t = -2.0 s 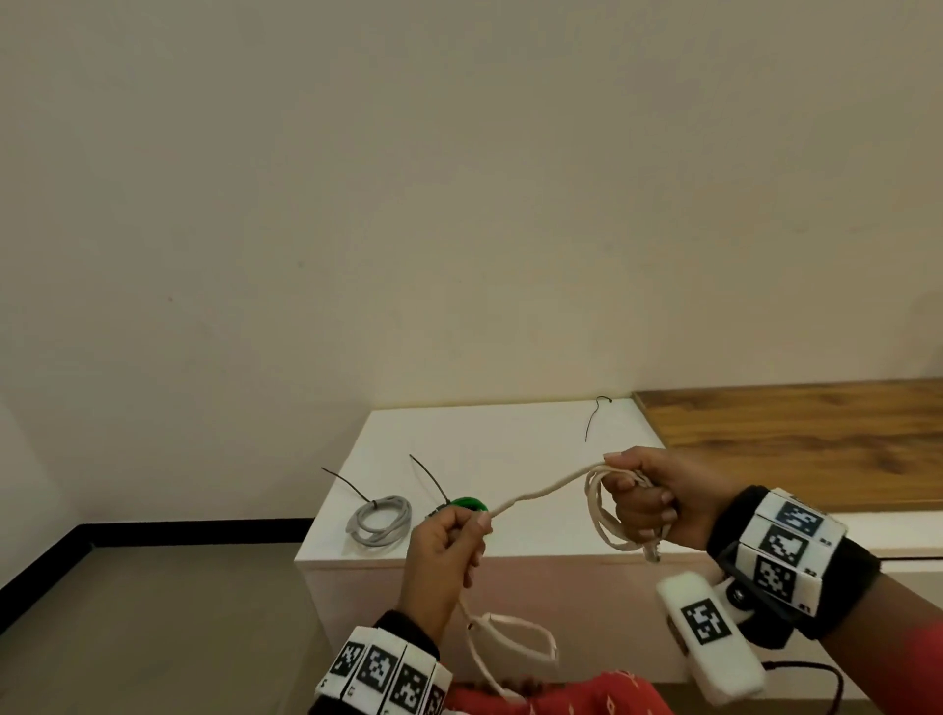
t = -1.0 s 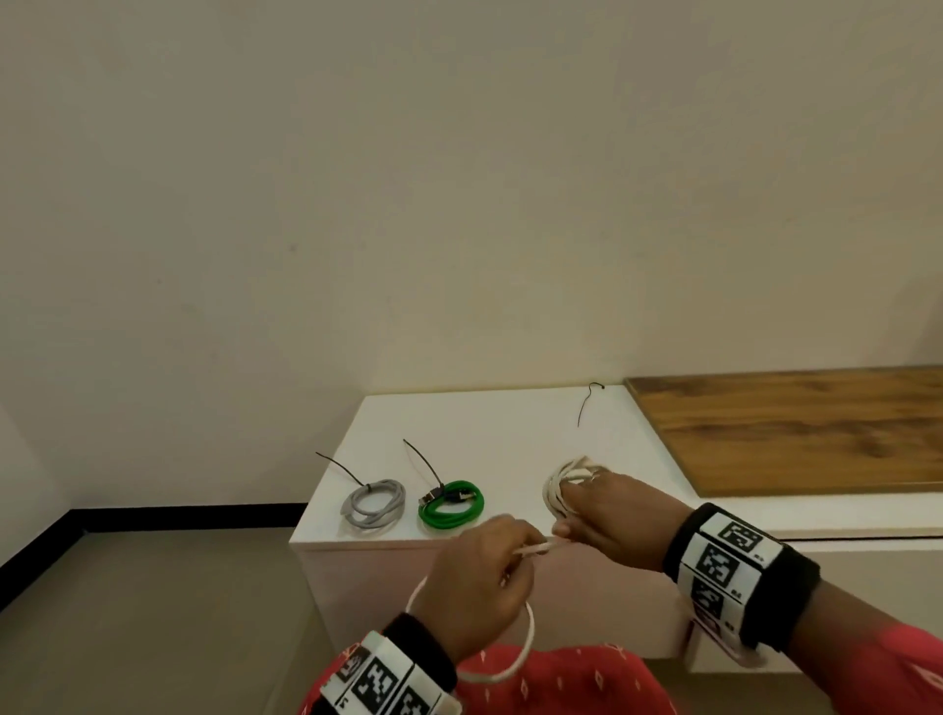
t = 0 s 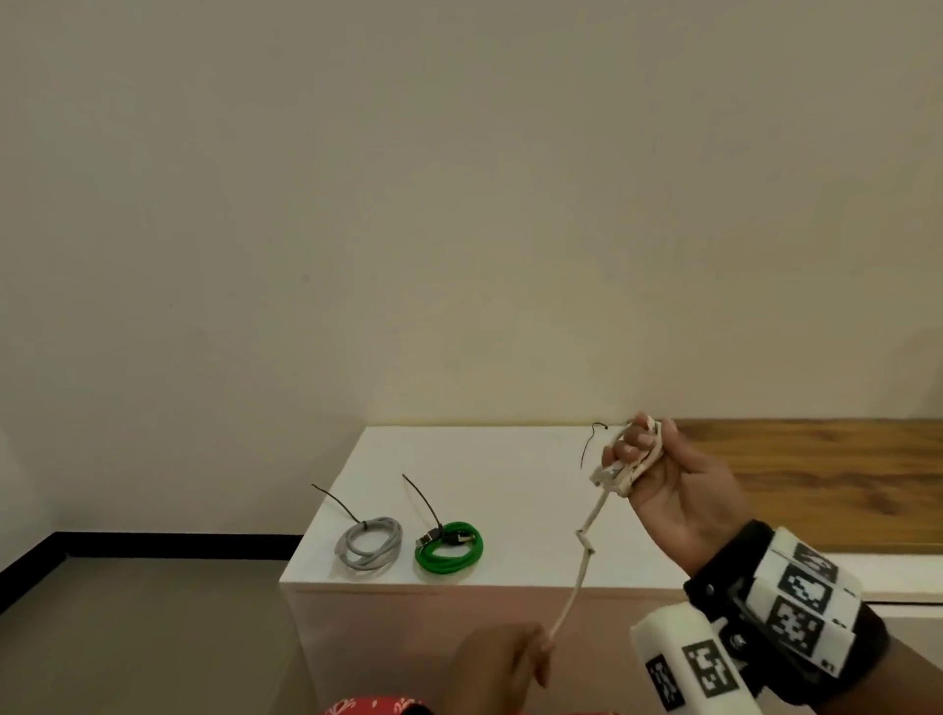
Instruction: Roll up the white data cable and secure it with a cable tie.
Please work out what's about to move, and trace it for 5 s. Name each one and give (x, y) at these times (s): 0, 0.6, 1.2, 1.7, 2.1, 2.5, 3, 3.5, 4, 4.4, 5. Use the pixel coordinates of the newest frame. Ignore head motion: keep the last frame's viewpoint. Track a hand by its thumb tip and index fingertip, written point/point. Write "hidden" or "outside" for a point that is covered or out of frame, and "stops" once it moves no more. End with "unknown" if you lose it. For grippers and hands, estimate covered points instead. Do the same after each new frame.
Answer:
white data cable: (634, 461) (580, 520) (583, 544) (589, 514) (553, 525) (555, 603) (561, 594) (545, 565) (550, 536) (548, 471) (522, 435)
left hand: (555, 618)/(548, 676) (521, 599)/(516, 608) (531, 557)/(528, 586) (586, 618)/(592, 608) (579, 650)/(589, 646) (590, 608)/(552, 541) (550, 551)/(531, 558) (509, 521)/(518, 534) (556, 522)/(541, 514) (529, 458)/(531, 453) (512, 425)/(513, 418)
right hand: (656, 408)/(638, 416) (562, 530)/(588, 556) (583, 463)/(599, 516) (594, 459)/(569, 481) (538, 515)/(532, 542) (521, 558)/(541, 632) (544, 511)/(533, 551) (533, 545)/(527, 514) (550, 517)/(540, 501) (550, 455)/(543, 436) (590, 426)/(598, 430)

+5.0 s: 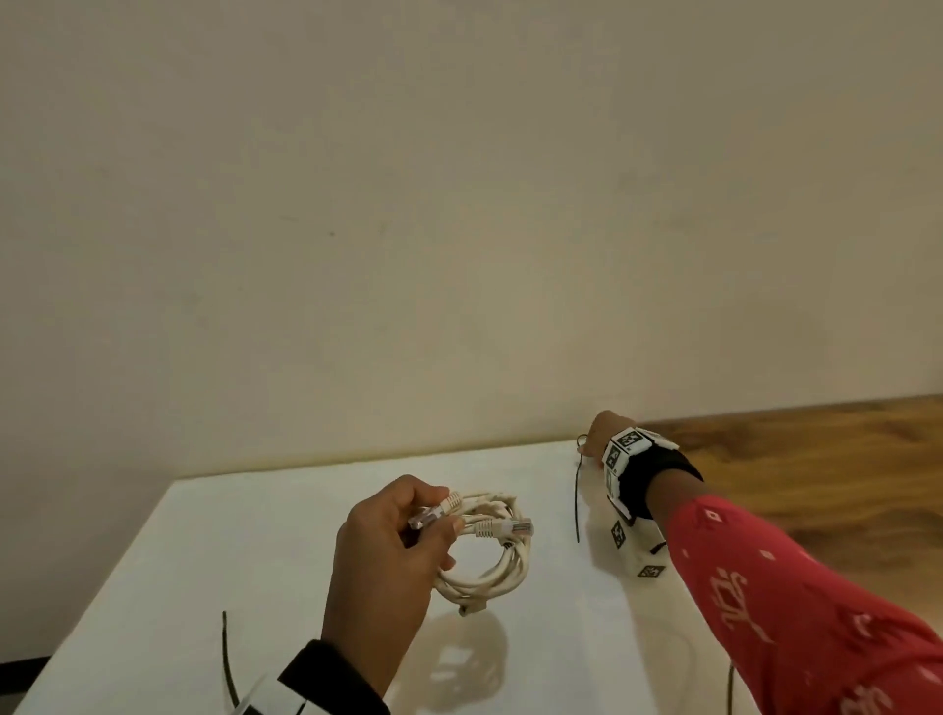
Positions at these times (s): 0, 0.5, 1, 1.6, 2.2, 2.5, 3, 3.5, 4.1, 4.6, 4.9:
white data cable: (480, 548) (453, 603) outside hidden hidden hidden hidden hidden hidden hidden hidden
black cable tie: (578, 479) (584, 500) outside hidden hidden hidden hidden hidden hidden hidden hidden
left hand: (454, 519)/(457, 509) (420, 567)/(422, 561) outside unknown
right hand: (576, 446)/(592, 455) (564, 482)/(567, 482) outside unknown

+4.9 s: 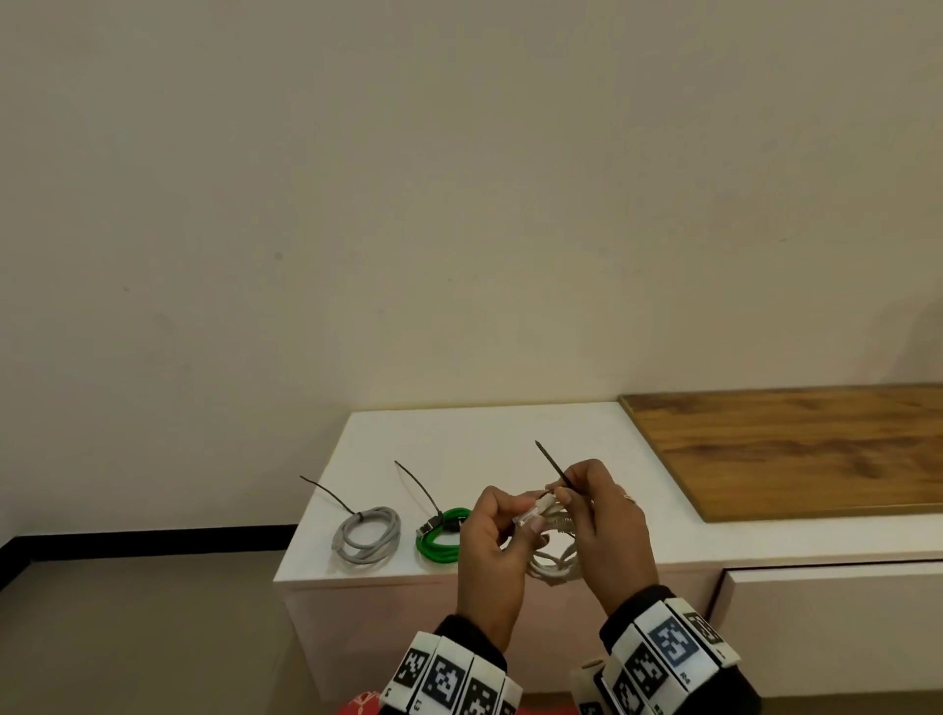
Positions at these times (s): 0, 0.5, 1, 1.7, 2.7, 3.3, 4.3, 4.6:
white data cable: (551, 538) (550, 556) (537, 544) (530, 560) (543, 577) (566, 599) (596, 600) (577, 583)
black cable tie: (566, 482) (556, 497) (581, 506) (545, 577) (549, 585) (566, 562) (615, 480) (601, 473)
left hand: (535, 517)/(535, 514) (543, 506)/(554, 516) (514, 506)/(531, 508) (527, 501)/(538, 504) (543, 517)/(562, 515) (561, 545)/(582, 545) (612, 587)/(599, 556) (575, 557)/(586, 552)
right hand: (561, 487)/(557, 493) (557, 499)/(554, 505) (565, 509)/(554, 516) (537, 535)/(540, 553) (546, 531)/(548, 548) (567, 488)/(574, 512) (589, 489)/(596, 496) (569, 485)/(575, 492)

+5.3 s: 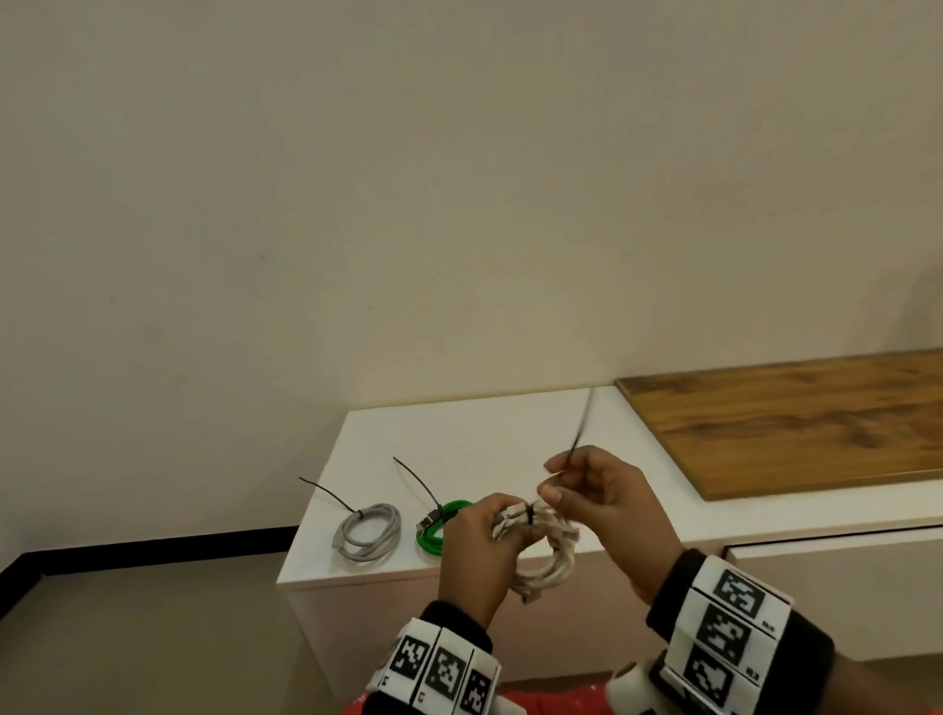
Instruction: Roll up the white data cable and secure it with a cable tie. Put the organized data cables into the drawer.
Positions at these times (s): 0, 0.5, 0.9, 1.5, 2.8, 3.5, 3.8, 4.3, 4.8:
white data cable: (539, 550) (522, 507) (529, 517) (536, 542) (537, 499) stops
black cable tie: (572, 453) (507, 450) (517, 455) (540, 442) (524, 444) (522, 463) stops
left hand: (545, 524)/(542, 519) (523, 498)/(512, 476) (529, 498)/(533, 484) (535, 510)/(532, 520) (516, 487)/(515, 464) (453, 543)/(459, 526) (355, 606)/(348, 590) (324, 581)/(290, 581) (294, 582)/(279, 607)
right hand: (543, 491)/(547, 479) (538, 509)/(538, 498) (526, 462)/(520, 473) (532, 459)/(517, 470) (549, 501)/(552, 485) (537, 535)/(538, 536) (515, 604)/(504, 582) (512, 613)/(500, 585) (567, 599)/(557, 573)

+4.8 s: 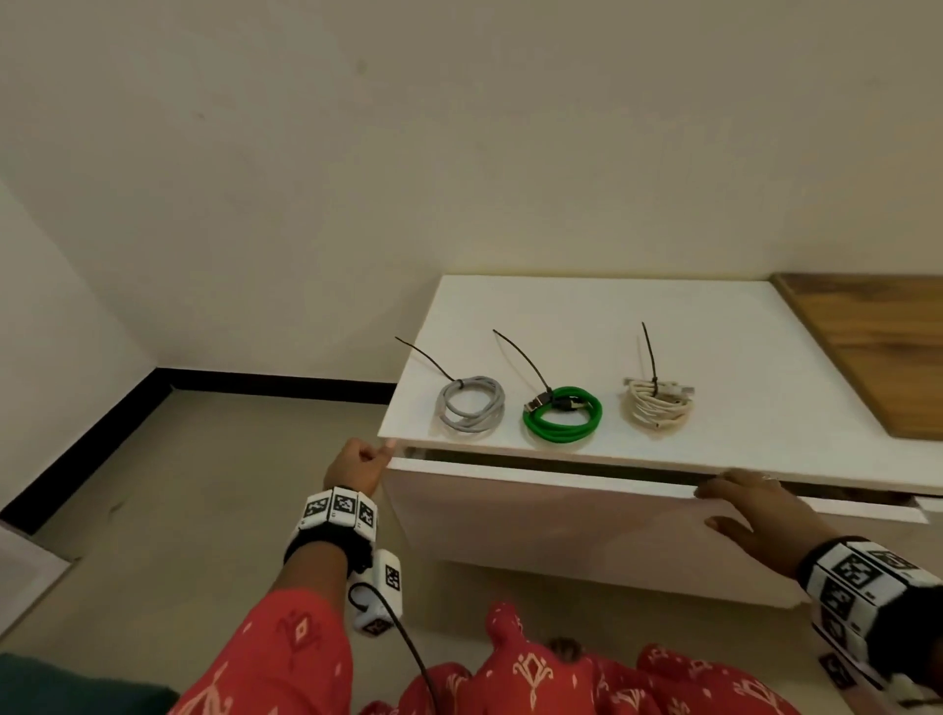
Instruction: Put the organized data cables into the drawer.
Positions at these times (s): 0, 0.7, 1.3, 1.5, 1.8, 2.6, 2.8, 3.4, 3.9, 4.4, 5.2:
white data cable: (657, 404) (657, 404) (657, 404) (657, 404) (651, 409) (596, 566) (580, 572) (559, 583) stops
black cable tie: (651, 358) (651, 358) (651, 358) (651, 358) (642, 360) (545, 523) (548, 523) (554, 537) stops
green coiled cable: (561, 414) (561, 414) (561, 414) (561, 414) (568, 415) (503, 551) (499, 568) stops
grey coiled cable: (470, 404) (470, 404) (470, 404) (470, 404) (470, 404) (470, 404) (470, 404) (470, 404) (470, 404) (474, 401) (634, 543)
white drawer: (626, 534) (626, 566) (613, 557) stops
left hand: (392, 439)/(378, 459) (440, 604)/(448, 601) (541, 390)/(524, 390) (546, 392)/(522, 385) (540, 406)/(528, 402) (495, 536)/(491, 523) (480, 554)/(486, 535) (487, 544)/(488, 531) (527, 482)/(522, 466) (455, 425)/(444, 420) (549, 550)/(537, 535)
right hand: (696, 515)/(683, 484) (807, 636)/(788, 666) (737, 414)/(740, 423) (682, 379)/(698, 396) (662, 405)/(674, 396) (594, 554)/(581, 526) (584, 564)/(579, 536) (579, 562)/(578, 544) (551, 484)/(552, 485) (477, 387)/(498, 385) (634, 524)/(638, 497)

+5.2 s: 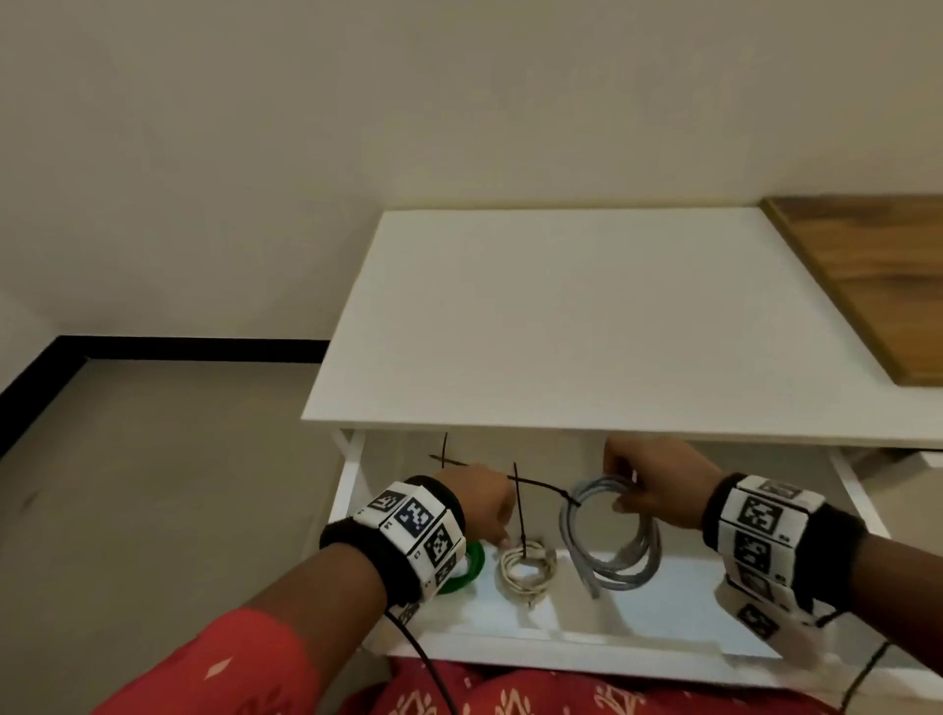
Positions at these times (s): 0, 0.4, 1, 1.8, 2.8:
grey coiled cable: (610, 534) (614, 546) (638, 590) (638, 590) hidden
white drawer: (604, 560) (604, 560) (604, 560) (621, 555) (588, 486)
left hand: (511, 540)/(498, 519) (520, 500)/(508, 478) (529, 494)/(509, 469) (441, 605)/(440, 561) (447, 456)/(465, 386)
right hand: (609, 504)/(614, 474) (616, 536)/(616, 508) (634, 504)/(652, 510) (704, 643)/(687, 596) (645, 454)/(645, 379)

